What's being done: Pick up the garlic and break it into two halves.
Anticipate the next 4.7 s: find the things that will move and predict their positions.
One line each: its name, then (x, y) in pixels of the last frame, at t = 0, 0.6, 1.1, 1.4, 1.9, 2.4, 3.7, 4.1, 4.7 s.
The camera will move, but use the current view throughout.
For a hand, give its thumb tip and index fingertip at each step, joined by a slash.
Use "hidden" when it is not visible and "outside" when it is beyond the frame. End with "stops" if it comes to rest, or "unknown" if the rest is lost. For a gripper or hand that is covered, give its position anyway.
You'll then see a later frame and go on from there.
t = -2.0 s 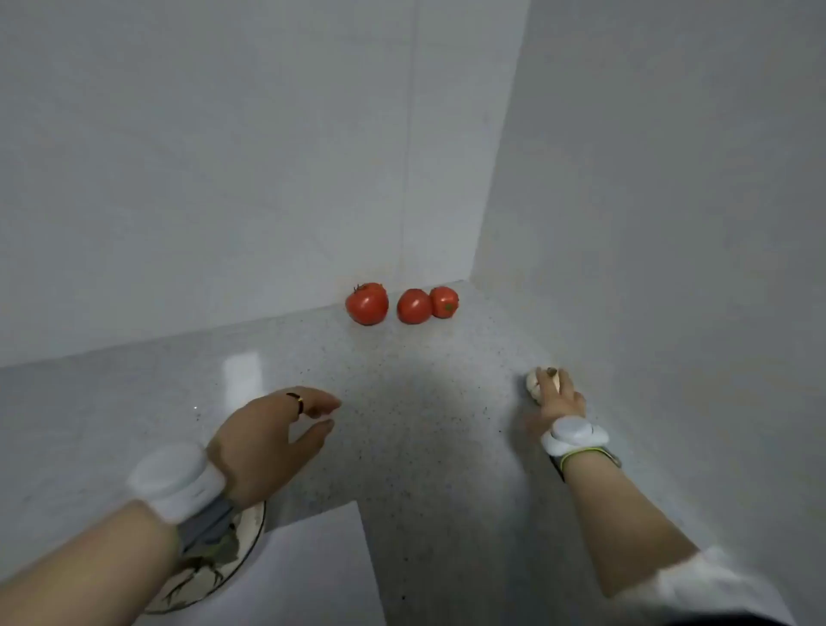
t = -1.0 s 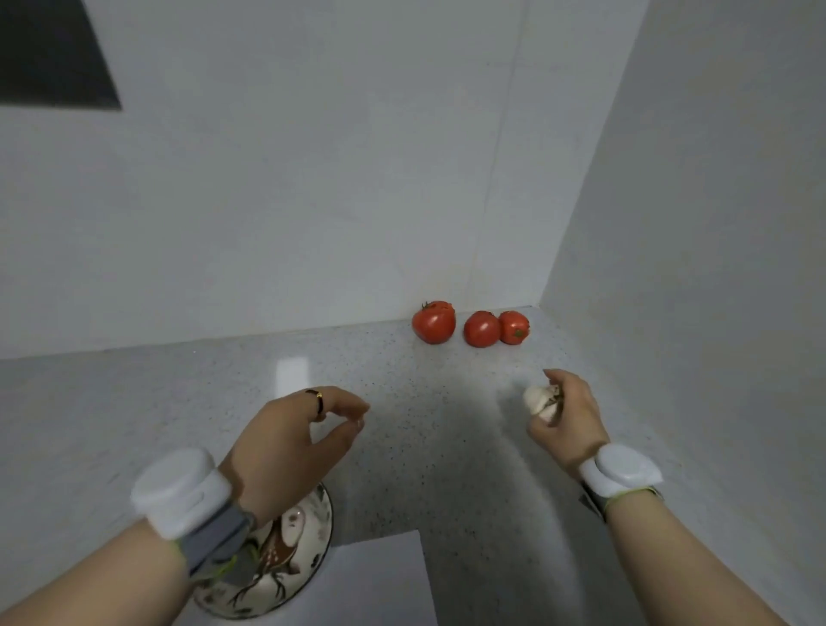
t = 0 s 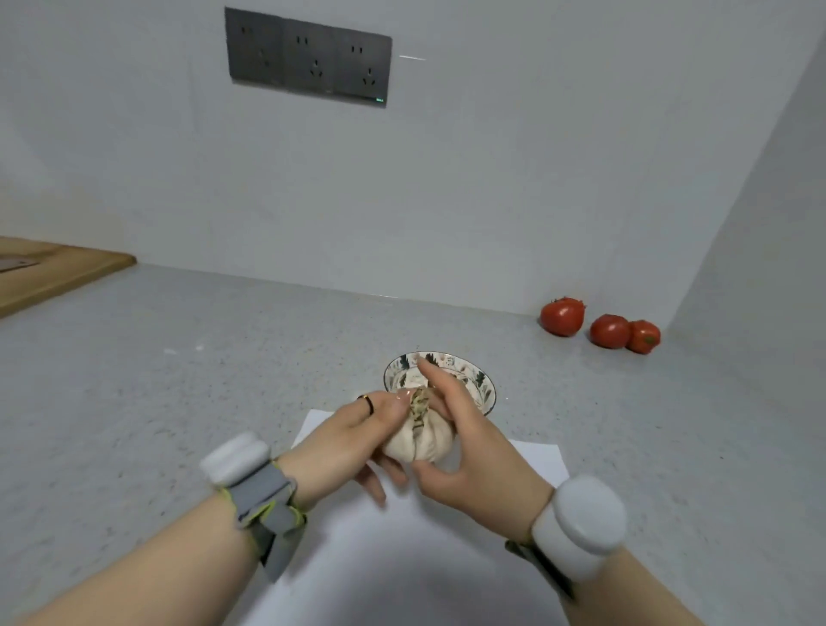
garlic bulb: (418, 432) (366, 416) (361, 422) (363, 426) (370, 426) (370, 421) (350, 430) (389, 453) (429, 439)
broad piece of white garlic skin: hidden hidden hidden hidden hidden hidden (386, 493) (410, 524) (410, 524)
left hand: (413, 391)/(428, 418) (371, 381)/(380, 423) (388, 416)/(382, 414) (386, 412)/(384, 427) (378, 403)/(399, 429) (374, 379)/(402, 418) (344, 473)/(363, 407) (387, 504)/(407, 428) (383, 452)/(385, 462)
right hand: (402, 459)/(403, 356) (355, 417)/(360, 397) (373, 407)/(359, 389) (375, 405)/(359, 398) (387, 397)/(374, 414) (387, 398)/(368, 384) (362, 457)/(372, 474) (382, 449)/(385, 431) (438, 421)/(425, 442)

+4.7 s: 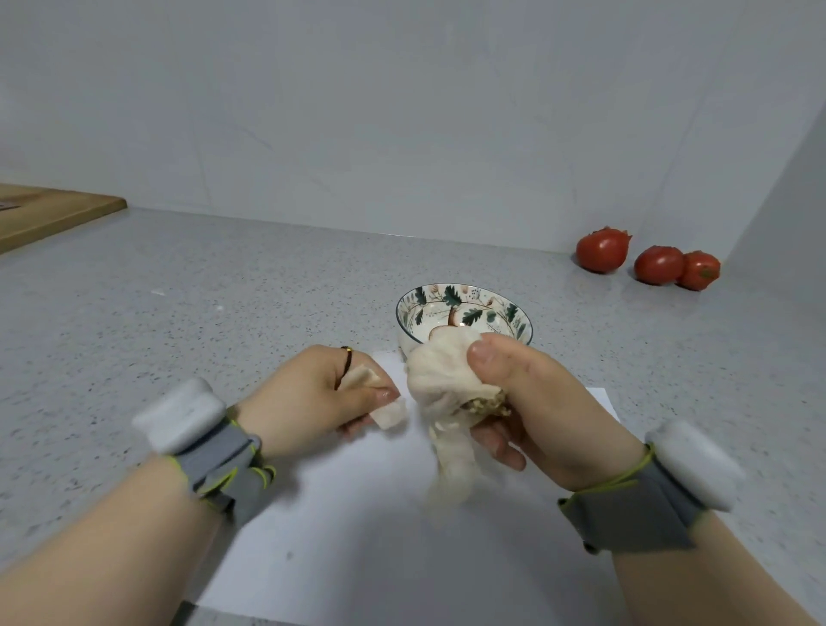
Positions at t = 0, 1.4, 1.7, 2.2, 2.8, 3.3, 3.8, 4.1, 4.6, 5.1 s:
garlic bulb: (454, 374) (418, 376) (416, 373) (418, 367) (420, 360) (427, 350) (462, 349) (473, 343) (484, 344) (487, 352)
garlic half with thick stem: hidden hidden hidden hidden hidden hidden (406, 336) (398, 336) (392, 339) (386, 342)
long curled piece of white garlic skin: (377, 400) (351, 501) stops
left hand: (396, 394)/(399, 404) (426, 348)/(426, 410) (433, 334)/(418, 403) (412, 346)/(414, 389) (422, 326)/(428, 368) (444, 333)/(423, 359) (395, 319)/(393, 369) (386, 301)/(428, 351) (368, 300)/(413, 359) (372, 304)/(396, 357)
right hand: (465, 350)/(449, 378) (429, 353)/(426, 367) (422, 342)/(430, 371) (425, 339)/(433, 368) (427, 333)/(433, 360) (444, 336)/(453, 373) (459, 321)/(461, 377) (485, 311)/(470, 361) (493, 317)/(490, 358) (494, 315)/(474, 365)

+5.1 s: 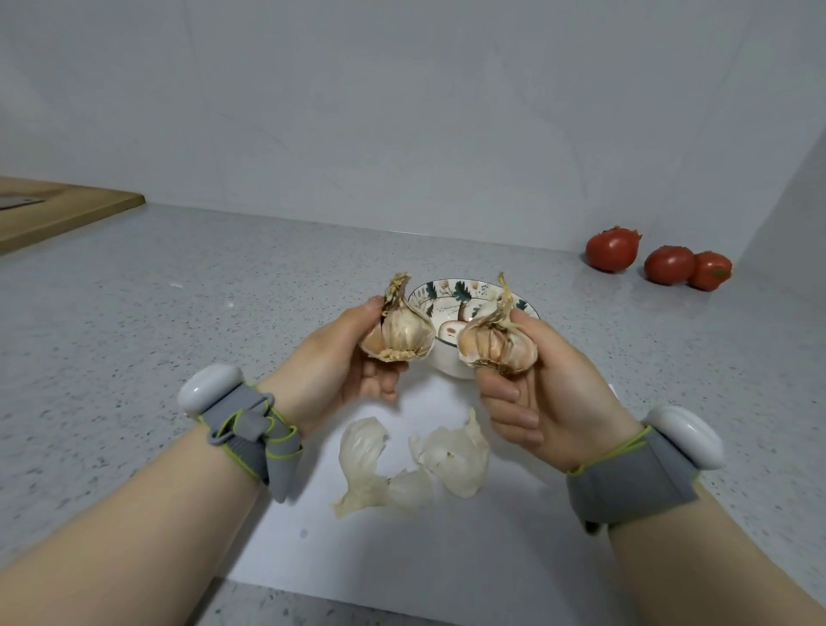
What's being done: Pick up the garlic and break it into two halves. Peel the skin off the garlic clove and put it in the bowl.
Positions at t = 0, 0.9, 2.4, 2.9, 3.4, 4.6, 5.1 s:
garlic bulb: (497, 343) (463, 378) (418, 364) (440, 409) (435, 414) (432, 425) (432, 425)
garlic half with thick stem: (399, 332) (350, 367) hidden (355, 350) (355, 350) hidden hidden
garlic clove: hidden hidden (476, 364) (488, 346) (489, 355) (446, 364) (435, 355)
left hand: (385, 296)/(408, 347) (383, 354)/(384, 298) (421, 350)/(435, 373) (452, 407)/(456, 424) (439, 397)/(441, 404) (455, 386)/(460, 373) (454, 375)/(456, 347)
right hand: (504, 308)/(484, 355) (467, 335)/(444, 391) (461, 347)/(448, 347) (491, 339)/(469, 337) (480, 332)/(495, 362) (448, 346)/(454, 368) (444, 341)/(445, 357)

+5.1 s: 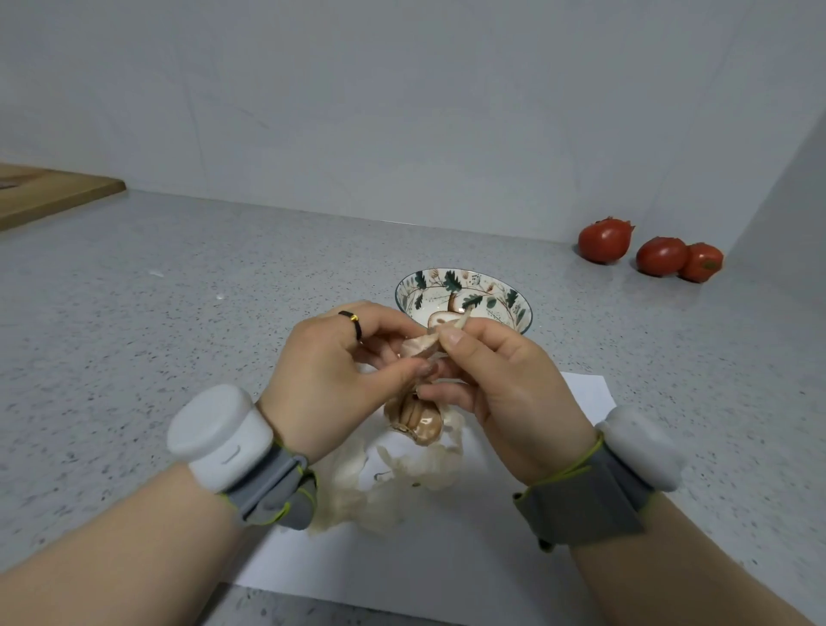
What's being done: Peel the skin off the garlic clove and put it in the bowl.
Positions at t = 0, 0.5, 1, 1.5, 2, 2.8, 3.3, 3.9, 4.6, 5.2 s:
garlic clove: (422, 345) (418, 345) (398, 345) (410, 366) (419, 375) (420, 343) (404, 329) (413, 360) (419, 362) (427, 345)
left hand: (441, 365)/(443, 336) (448, 372)/(440, 345) (433, 361)/(411, 350) (435, 384)/(422, 381) (416, 382)/(400, 397) (433, 376)/(442, 349) (433, 368)/(430, 338) (427, 382)/(430, 371) (430, 381)/(430, 368) (433, 333)/(446, 342)
right hand: (432, 331)/(432, 347) (431, 343)/(425, 353) (422, 351)/(407, 315) (420, 357)/(402, 356) (425, 380)/(418, 401) (445, 349)/(442, 360) (470, 341)/(472, 375) (422, 351)/(415, 350) (422, 367)/(431, 368) (433, 352)/(420, 320)

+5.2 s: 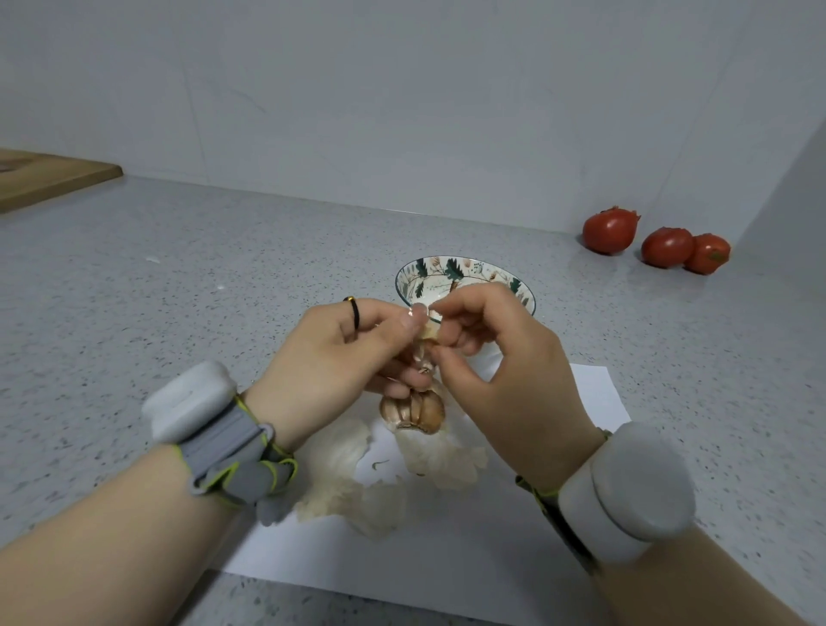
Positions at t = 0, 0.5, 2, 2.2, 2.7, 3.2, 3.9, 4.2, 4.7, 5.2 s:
garlic bulb: (413, 409) (413, 409) (413, 409) (413, 409) (413, 409) (413, 409) (439, 355) (439, 338) (420, 327) (421, 394)
garlic clove: (427, 332) (414, 320) (439, 318) (448, 322) (437, 300) hidden hidden hidden hidden hidden
garlic clove: hidden hidden hidden hidden hidden hidden hidden hidden (491, 327) (492, 309)
pinkish garlic clove skin: hidden hidden (493, 324) (503, 314) (497, 393) stops
left hand: (433, 319)/(447, 330) (408, 305)/(426, 290) (439, 314)/(468, 310) (447, 316)/(476, 313) (447, 287)/(449, 255) (355, 335)/(352, 303) (442, 359)/(456, 324) (436, 338)/(450, 342) (454, 314)/(440, 341) (441, 392)/(444, 363)
right hand: (434, 339)/(420, 305) (425, 342)/(427, 323) (483, 331)/(466, 317) (509, 315)/(485, 315) (483, 359)/(478, 391) (442, 366)/(477, 385) (427, 364)/(446, 376) (436, 344)/(454, 358) (480, 325)/(491, 355) (485, 304)/(483, 313)

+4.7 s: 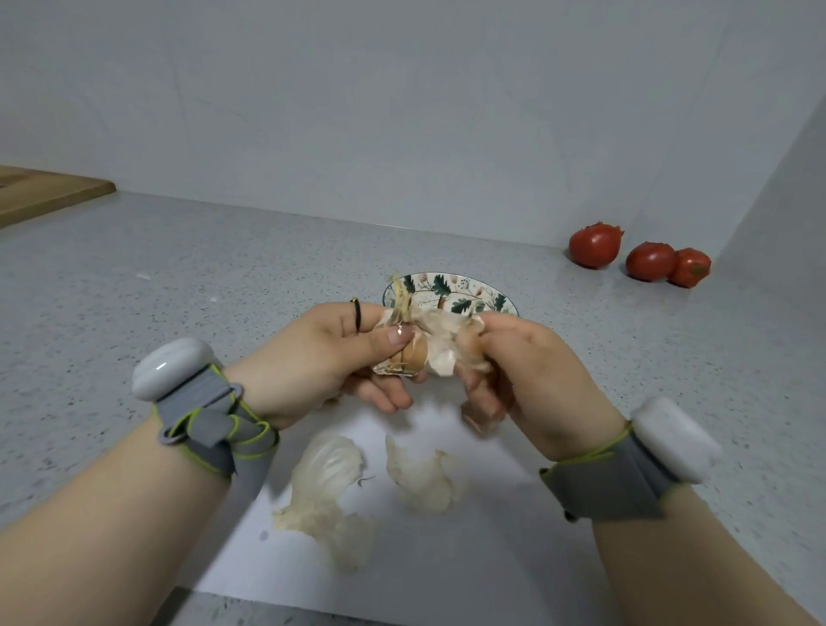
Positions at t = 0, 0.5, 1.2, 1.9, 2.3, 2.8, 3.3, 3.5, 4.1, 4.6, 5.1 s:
garlic bulb: (403, 346) (407, 410) stops
garlic clove: (472, 345) (474, 326) (440, 341) (440, 344) (438, 331) (433, 333) (416, 322) (422, 327) (421, 329) (428, 334) (428, 342)
left hand: (436, 333)/(423, 359) (427, 408)/(430, 379) (442, 364)/(453, 338) (444, 358)/(445, 357) (439, 345)/(442, 337) (435, 345)/(440, 339) (417, 324)/(437, 332) (424, 323)/(447, 355) (434, 332)/(442, 338) (444, 343)/(440, 356) (440, 343)/(434, 362)
right hand: (462, 343)/(472, 372) (468, 322)/(465, 331) (440, 342)/(433, 339) (437, 347)/(428, 351) (436, 340)/(426, 348) (428, 360)/(430, 374) (428, 344)/(425, 342) (419, 346)/(424, 330) (430, 343)/(408, 331) (433, 354)/(419, 370) (436, 364)/(420, 382)

